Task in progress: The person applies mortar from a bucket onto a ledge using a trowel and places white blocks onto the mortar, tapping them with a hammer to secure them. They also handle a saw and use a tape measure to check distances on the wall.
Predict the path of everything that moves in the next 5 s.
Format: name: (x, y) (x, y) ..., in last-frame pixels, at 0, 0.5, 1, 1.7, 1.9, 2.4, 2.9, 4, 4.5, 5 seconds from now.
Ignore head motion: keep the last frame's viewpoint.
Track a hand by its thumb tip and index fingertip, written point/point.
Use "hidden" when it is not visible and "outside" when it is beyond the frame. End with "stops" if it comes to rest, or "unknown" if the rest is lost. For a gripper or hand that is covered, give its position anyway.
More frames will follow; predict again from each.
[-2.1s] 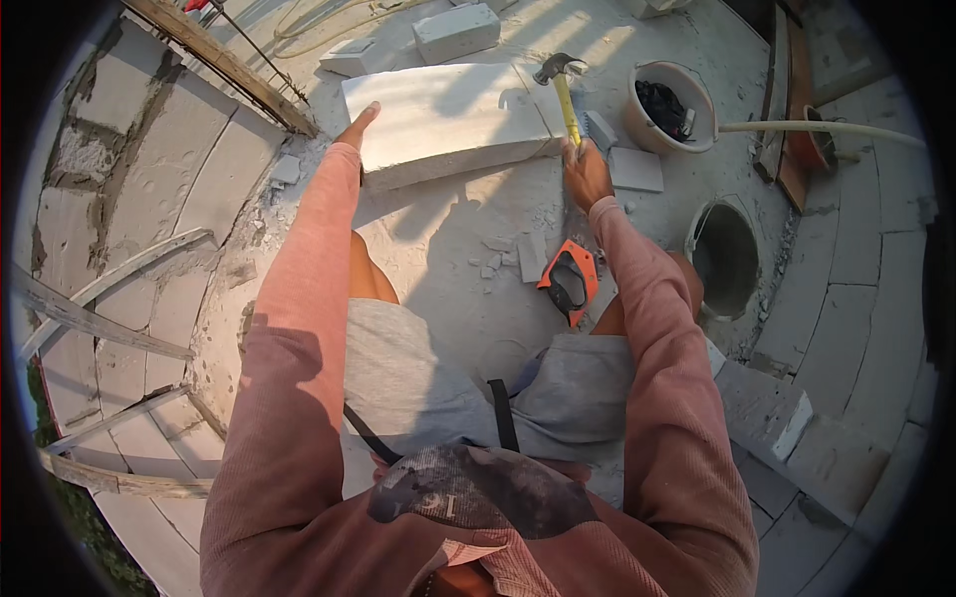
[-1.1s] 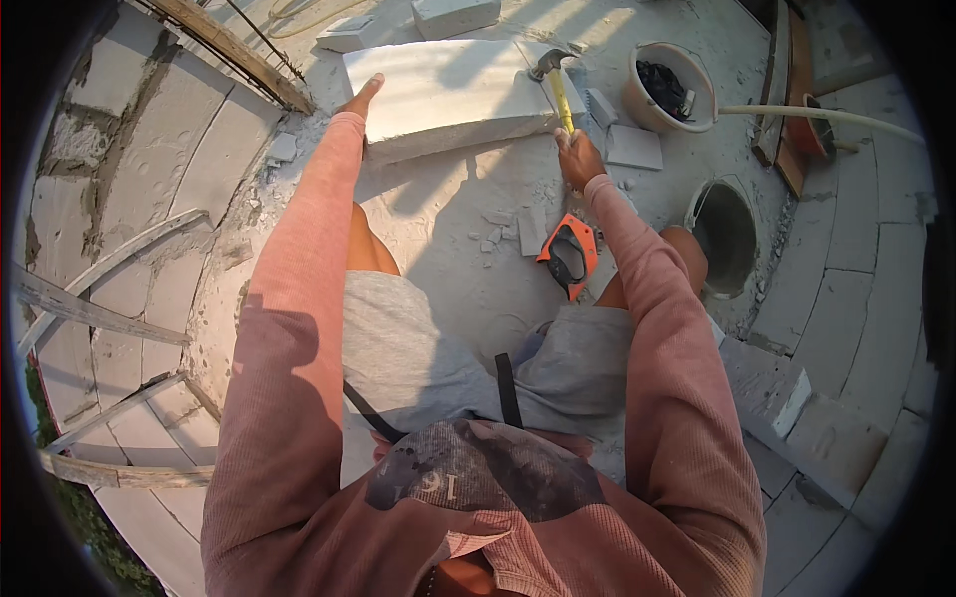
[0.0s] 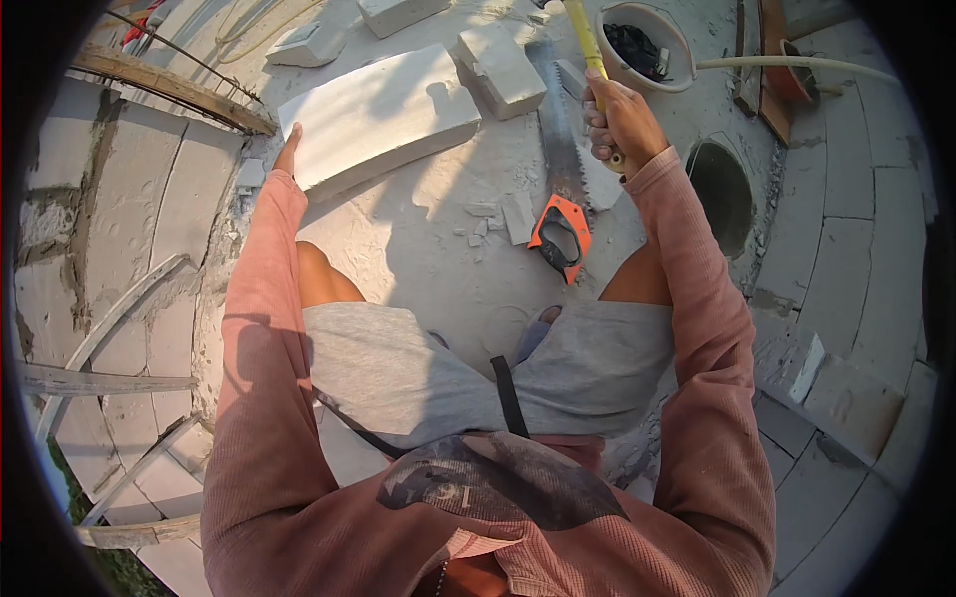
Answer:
yellow-handled claw hammer: (589, 48) (541, 90) (514, 186) (503, 198) stops
left hand: (300, 118)/(317, 122) (288, 134)/(283, 156) (301, 131)/(257, 169) (310, 130)/(275, 164) (301, 132)/(273, 153) (388, 158)/(341, 118) (397, 166)/(351, 121) (413, 154)/(363, 117) unknown
right hand: (593, 64)/(588, 94) (549, 125)/(558, 151) (532, 192)/(544, 202) (507, 166)/(509, 157) (517, 148)/(526, 147) (615, 61)/(612, 60) (666, 65)/(663, 57) (652, 57)/(655, 56) unknown

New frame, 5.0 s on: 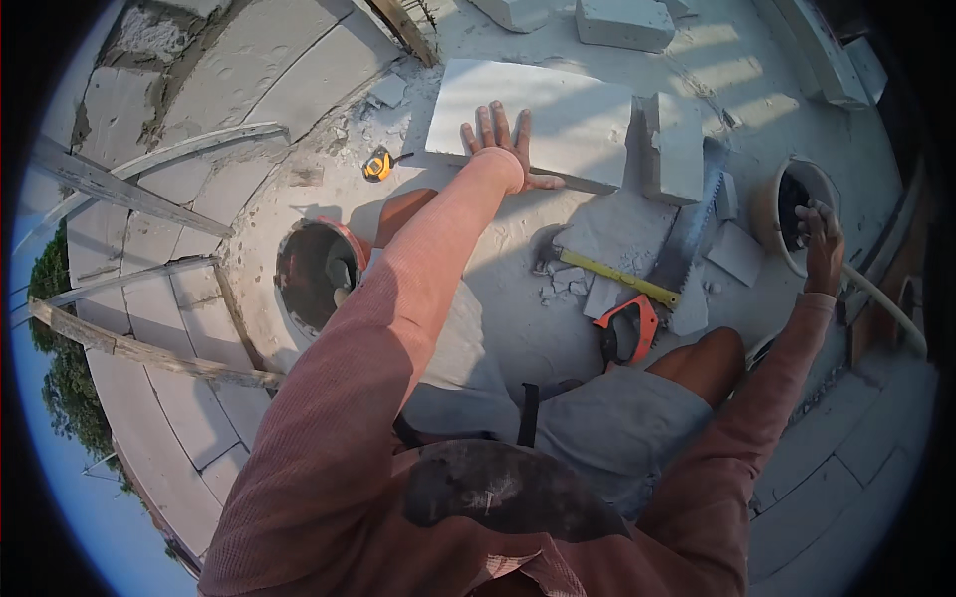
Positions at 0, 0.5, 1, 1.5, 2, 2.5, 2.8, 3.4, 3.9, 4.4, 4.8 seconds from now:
yellow-handled claw hammer: (606, 272) (606, 272) (600, 269) (629, 306) (764, 329) (697, 322) (681, 313) (663, 304) (678, 310) (675, 308) (661, 303)
small metal nails: hidden (612, 198) (609, 197) (606, 196) (603, 196) (595, 192) (590, 192) (586, 187) stops
left hand: (557, 179)/(523, 109) (602, 168)/(595, 173) (634, 176)/(633, 160) (605, 192)/(593, 186) (626, 205)/(628, 201) (612, 195)/(616, 189) (607, 194)/(614, 194) (606, 187)/(609, 189) (606, 184)/(610, 187) (598, 182)/(600, 181) (598, 179)/(597, 184)
right hand: (809, 209)/(805, 203) (617, 211)/(613, 210) (608, 266)/(615, 255) (645, 321)/(646, 307) (721, 296)/(708, 306) (649, 294)/(639, 302) (639, 291)/(625, 298) (622, 280)/(611, 282) (633, 281)/(619, 281) (626, 277)/(608, 275) (606, 272)/(594, 270)

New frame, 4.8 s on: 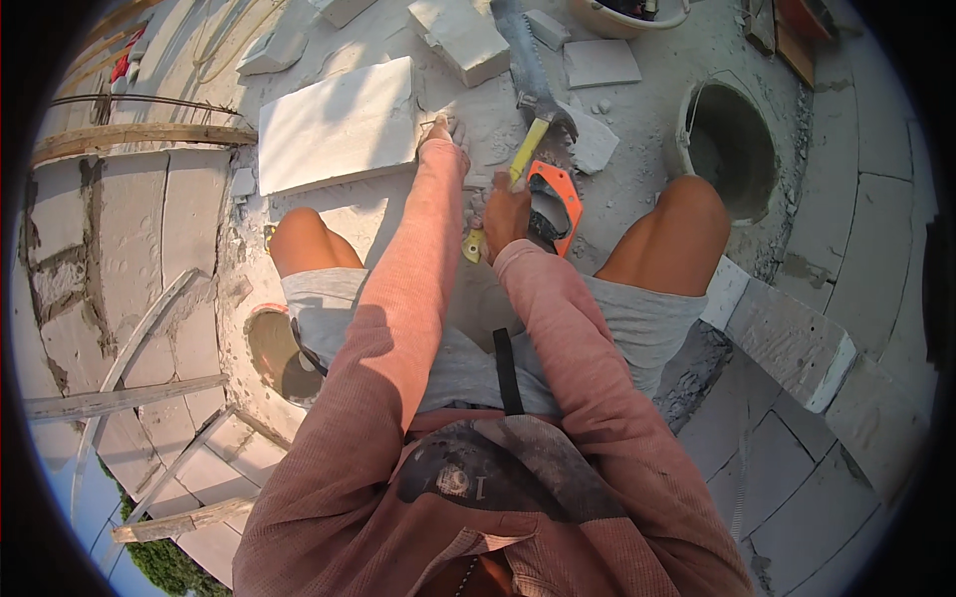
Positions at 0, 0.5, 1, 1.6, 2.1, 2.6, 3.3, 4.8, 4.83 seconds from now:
yellow-handled claw hammer: (527, 151) (511, 137) (472, 181) stops
red mortar bucket: (282, 354) (282, 354) (291, 351) (247, 400) outside outside (164, 558) (169, 547) (169, 548)
wooden-handled trowel: hidden hidden (330, 349) (254, 330) (232, 538) (219, 580) hidden hidden hidden
left hand: (437, 110)/(444, 114) (240, 265)/(265, 232) (313, 404)/(340, 388) (303, 440)/(309, 434) outside/(326, 592) outside/(266, 591) (209, 582)/(216, 574) (215, 571)/(225, 570) (215, 572)/(225, 569)
right hand: (485, 172)/(482, 180) (507, 145)/(504, 159) (529, 186)/(553, 180) (299, 416)/(334, 289) (190, 569)/(185, 499) outside/(188, 575) unknown

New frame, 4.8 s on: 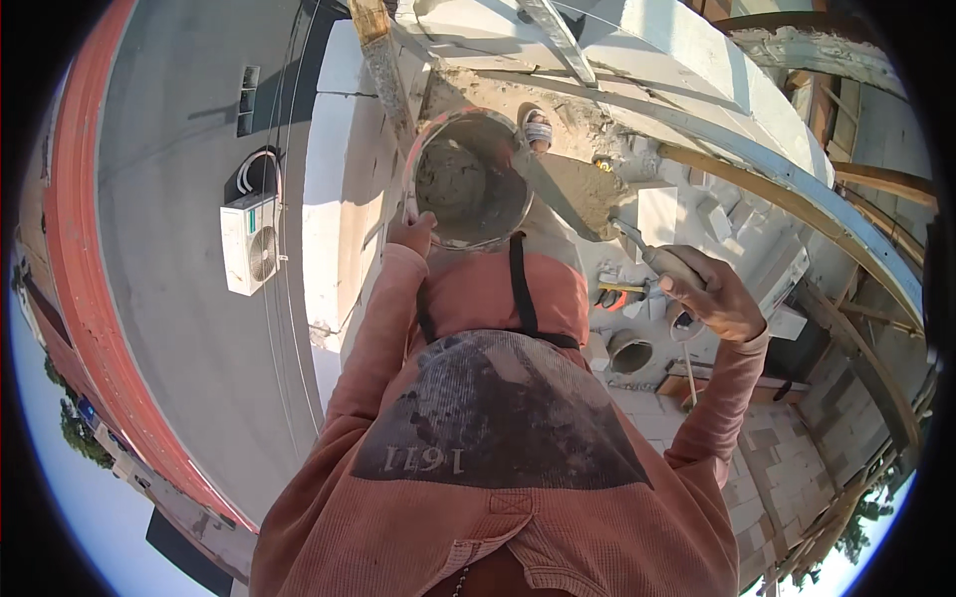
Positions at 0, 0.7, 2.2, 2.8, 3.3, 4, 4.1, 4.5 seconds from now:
red mortar bucket: (471, 179) (489, 195) (427, 258) (459, 204) (473, 201) (423, 225) (424, 237) (433, 247)
wooden-handled trowel: (612, 221) (488, 239) (484, 70) (507, 213) (468, 236) (543, 61) (530, 62) (503, 75)
left hand: (429, 213)/(426, 214) (427, 227)/(419, 203) (400, 301)/(390, 292) (418, 245)/(412, 228) (427, 238)/(417, 214) (398, 268)/(386, 256) (401, 279)/(386, 267) (407, 288)/(396, 277)
right hand: (672, 271)/(666, 244) (515, 282)/(512, 260) (490, 114)/(507, 89) (510, 255)/(526, 240) (491, 251)/(483, 266) (514, 98)/(539, 85) (505, 96)/(531, 85) (486, 112)/(511, 94)

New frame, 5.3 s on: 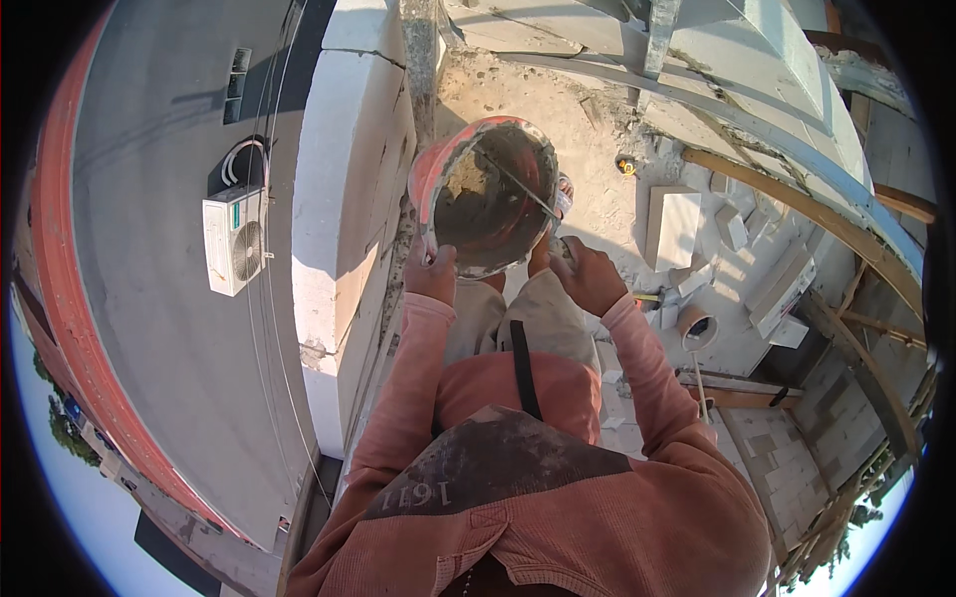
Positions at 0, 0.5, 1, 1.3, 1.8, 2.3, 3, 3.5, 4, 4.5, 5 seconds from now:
red mortar bucket: (487, 196) (490, 174) (458, 227) (455, 244) (491, 195) (535, 183) (499, 125) (501, 224) (551, 274) (544, 258) (547, 247)
wooden-handled trowel: (544, 206) (521, 225) (607, 63) (577, 97) (574, 214) (512, 263) (858, 58) outside outside outside outside
left hand: (447, 245)/(439, 228) (445, 228)/(434, 208) (424, 274)/(412, 259) (422, 291)/(414, 282) (442, 243)/(435, 241) (461, 236)/(437, 185) (453, 219)/(440, 195) (523, 306)/(500, 289) (578, 331)/(547, 317) (581, 322)/(548, 309) (584, 316)/(553, 304)
right hand: (551, 258)/(562, 238) (569, 248)/(539, 268) (556, 80)/(589, 78) (545, 130)/(573, 120) (578, 265)/(591, 252) (533, 296)/(545, 291) unknown

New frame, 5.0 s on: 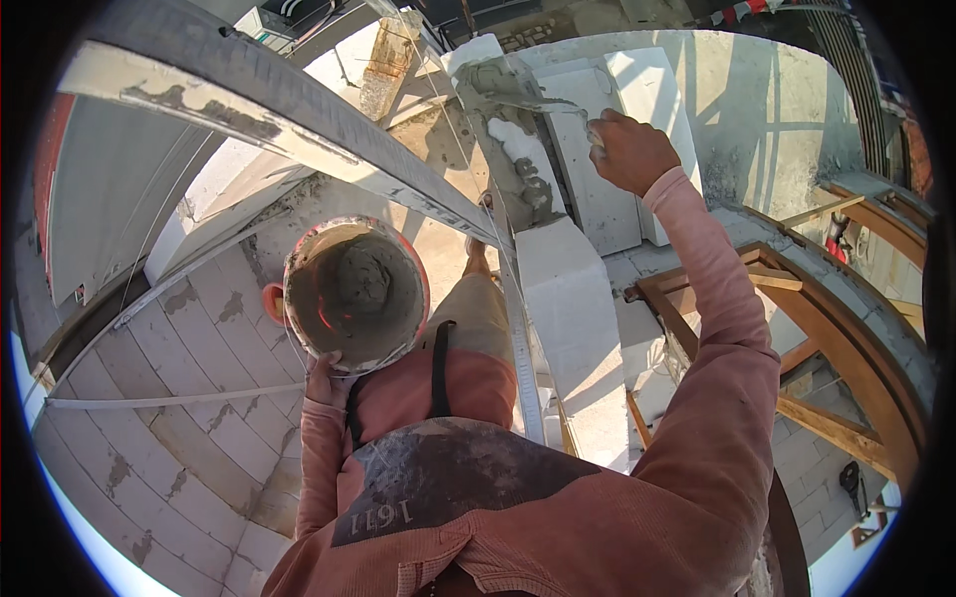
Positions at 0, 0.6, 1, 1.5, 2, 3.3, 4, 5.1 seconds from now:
red mortar bucket: (356, 294) (358, 302) (356, 298) (349, 306) (353, 303) (382, 266) (331, 308) (318, 240)
wooden-handled trowel: (562, 106) (585, 182) (624, 212) (563, 180) (618, 177) (881, 373) (368, 319) (394, 329)
left hand: (334, 352)/(329, 327) (333, 351)/(326, 327) (332, 348)/(328, 324) (328, 353)/(324, 332) (331, 352)/(326, 329) (340, 308)/(336, 300) (292, 328)/(279, 291) (293, 309)/(284, 288)
right hand: (604, 144)/(600, 128) (606, 196)/(605, 179) (646, 229)/(645, 212) (579, 171)/(613, 192) (627, 206)/(636, 192) (822, 350)/(825, 324) (385, 364)/(399, 349) (464, 375)/(447, 343)

